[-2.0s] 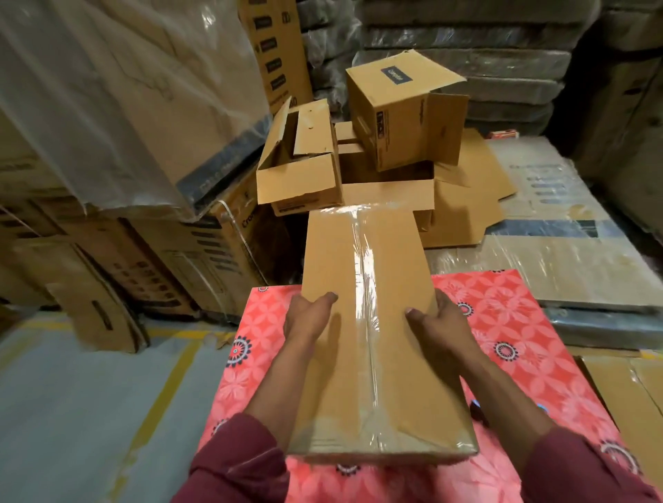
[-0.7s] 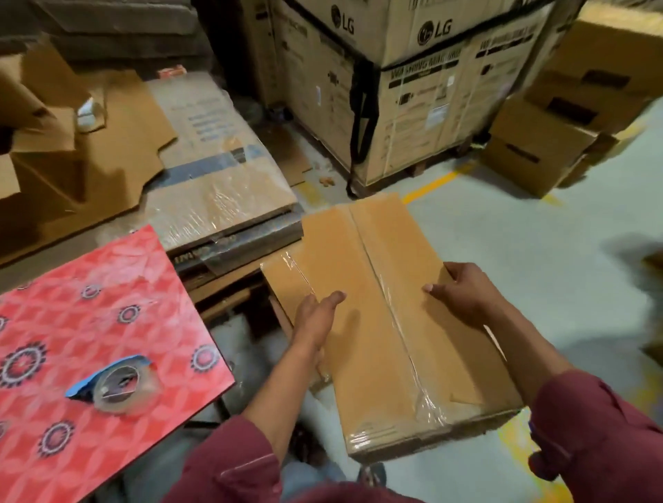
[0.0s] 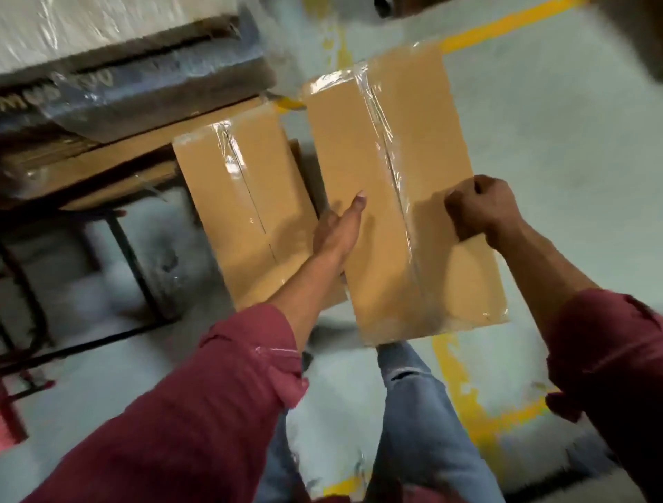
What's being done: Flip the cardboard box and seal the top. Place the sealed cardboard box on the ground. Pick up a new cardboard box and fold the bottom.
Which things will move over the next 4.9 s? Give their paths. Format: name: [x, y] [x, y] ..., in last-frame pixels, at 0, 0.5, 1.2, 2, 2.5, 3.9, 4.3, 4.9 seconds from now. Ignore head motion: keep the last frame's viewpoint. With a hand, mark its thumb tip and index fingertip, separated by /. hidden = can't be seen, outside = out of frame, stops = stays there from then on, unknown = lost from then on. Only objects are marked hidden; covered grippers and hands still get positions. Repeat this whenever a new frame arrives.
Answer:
plain taped cardboard box: [402, 197] [369, 187] [360, 190] [117, 383] hidden hidden hidden hidden
left hand: [363, 185]/[338, 206] [360, 189]/[327, 204] [366, 219]/[350, 224] outside unknown
right hand: [448, 192]/[453, 200] [399, 188]/[404, 198] [384, 225]/[393, 208] outside unknown

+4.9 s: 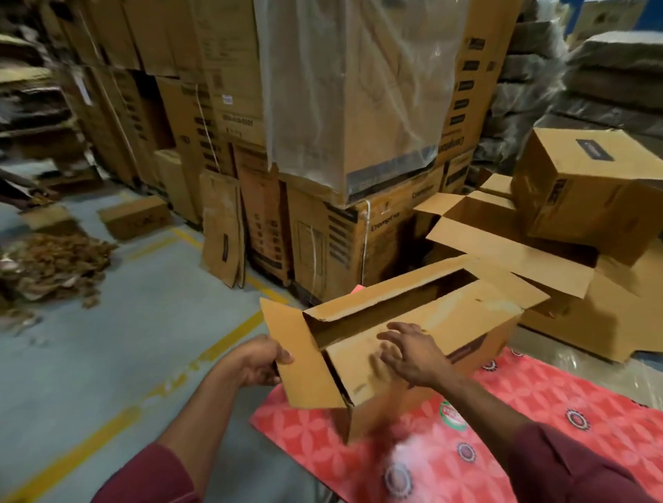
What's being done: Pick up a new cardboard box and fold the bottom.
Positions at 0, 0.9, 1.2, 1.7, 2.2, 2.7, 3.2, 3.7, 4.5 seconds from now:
long cardboard box with dark label: [404, 337] [365, 357] [368, 358] [372, 351] [387, 365] [402, 361] [398, 361] [380, 349] [390, 355]
left hand: [285, 364]/[286, 360] [249, 296]/[242, 274] [248, 294]/[242, 265] [310, 310]/[295, 283] [385, 296]/[388, 265] [426, 270]/[429, 262] [433, 264]/[432, 259] [451, 329]/[431, 332] [433, 359]/[421, 337]
right hand: [381, 352]/[378, 338] [287, 403]/[297, 416] [297, 328]/[296, 318] [321, 304]/[325, 277] [418, 335]/[427, 316] [556, 378]/[623, 395] [455, 442]/[455, 384] [489, 410]/[461, 377] [477, 354]/[471, 344]

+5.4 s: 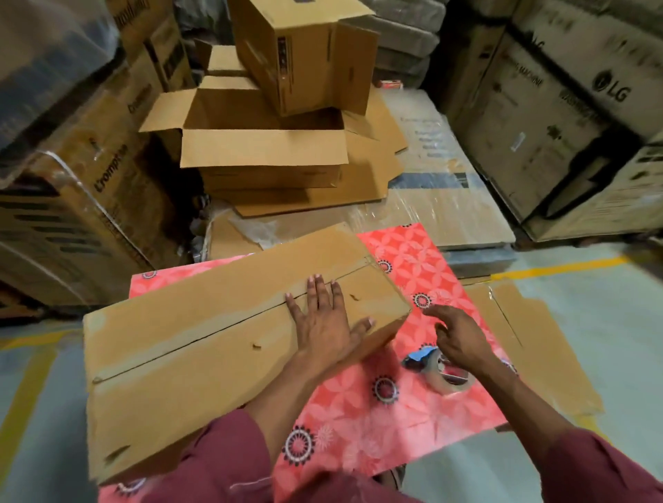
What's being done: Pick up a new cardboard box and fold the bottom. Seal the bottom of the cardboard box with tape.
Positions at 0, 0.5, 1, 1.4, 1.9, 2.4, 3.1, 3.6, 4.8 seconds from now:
long cardboard box with dark label: [243, 337] [358, 319] [360, 312] [251, 341] [146, 361] [85, 383] [85, 383] [85, 383] [61, 394]
blue tape dispenser with clear tape: [440, 370] [481, 358] [503, 340] [257, 314] [1, 355] outside outside [20, 383] outside
left hand: [371, 315]/[331, 282] [379, 307]/[331, 278] [354, 313]/[311, 283] [198, 349]/[156, 317] [147, 362]/[121, 338] [143, 322]/[166, 327] [38, 394]/[44, 404] [76, 386]/[75, 407] [86, 367]/[74, 346]
right hand: [439, 330]/[424, 315] [447, 362]/[432, 352] [422, 351]/[407, 329] [290, 308]/[262, 268] [206, 311]/[185, 277] [196, 325]/[173, 288] [190, 327]/[148, 297] [203, 335]/[158, 311] [157, 378]/[133, 326]

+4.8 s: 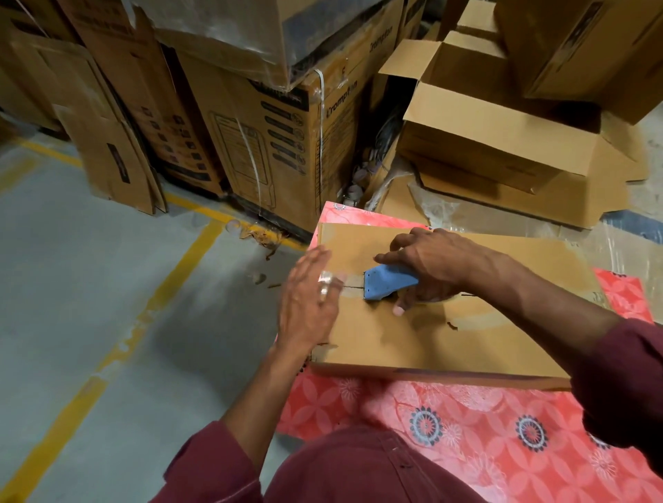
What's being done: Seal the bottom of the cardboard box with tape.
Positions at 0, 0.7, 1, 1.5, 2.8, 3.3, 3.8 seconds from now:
long cardboard box with dark label: [451, 309] [457, 308] [471, 306] [539, 313] [572, 306] [584, 311] [606, 327]
blue tape dispenser with clear tape: [394, 283] [403, 287] [442, 291] [461, 290] [520, 295] [506, 296] [552, 309]
left hand: [339, 271]/[325, 248] [373, 337]/[345, 266] [379, 336]/[347, 268] [402, 332]/[362, 273] [503, 355]/[448, 283] [498, 349]/[456, 284] [500, 363]/[458, 293]
right hand: [391, 311]/[372, 254] [420, 296]/[399, 278] [460, 296]/[424, 280] [465, 311]/[439, 280] [545, 307]/[509, 297] [523, 311]/[520, 298] [586, 319]/[565, 305]

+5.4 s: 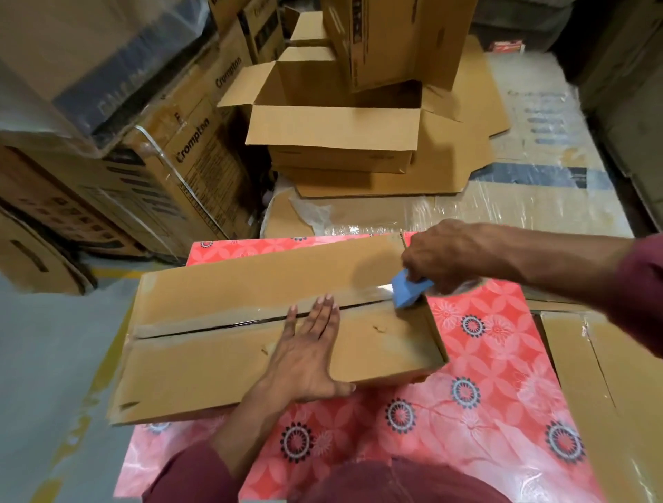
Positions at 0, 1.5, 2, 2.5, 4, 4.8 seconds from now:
long cardboard box with dark label: [280, 327] [314, 326] [329, 321] [344, 316] [346, 315] [314, 309]
blue tape dispenser with clear tape: [420, 287] hidden hidden [474, 326] [481, 322] [481, 322]
left hand: [356, 386]/[334, 302] [447, 373]/[408, 294] unknown

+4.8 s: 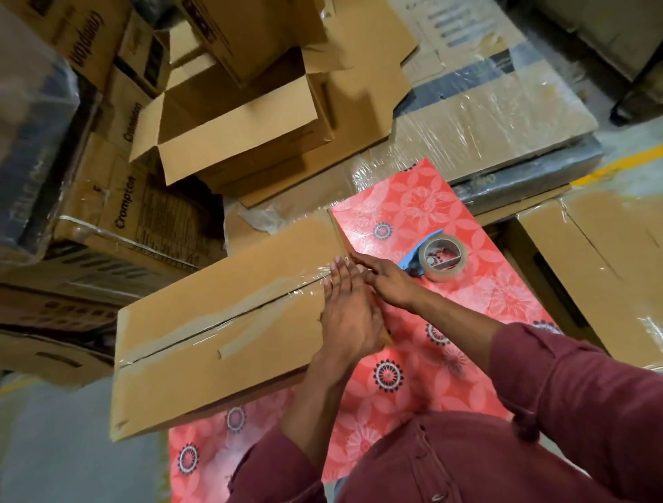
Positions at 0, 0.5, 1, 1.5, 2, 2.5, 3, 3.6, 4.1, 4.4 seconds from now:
long cardboard box with dark label: [247, 322] [247, 290] [238, 286] [236, 323] [238, 340] [264, 327] [171, 371] [191, 326] stops
left hand: [372, 307]/[349, 264] [295, 356]/[287, 313] [339, 354]/[307, 318] [243, 399]/[218, 378] [189, 354]/[186, 341] [193, 261]/[190, 274] [161, 266]/[148, 280] [201, 250]/[174, 249] stops
right hand: [353, 272]/[351, 257] [312, 253]/[311, 231] [310, 268]/[303, 241] [322, 332]/[322, 296] [285, 330]/[291, 288] [257, 232]/[253, 219] [228, 338]/[233, 308] [219, 293]/[215, 261] [223, 279]/[228, 265] [224, 295]/[227, 260]

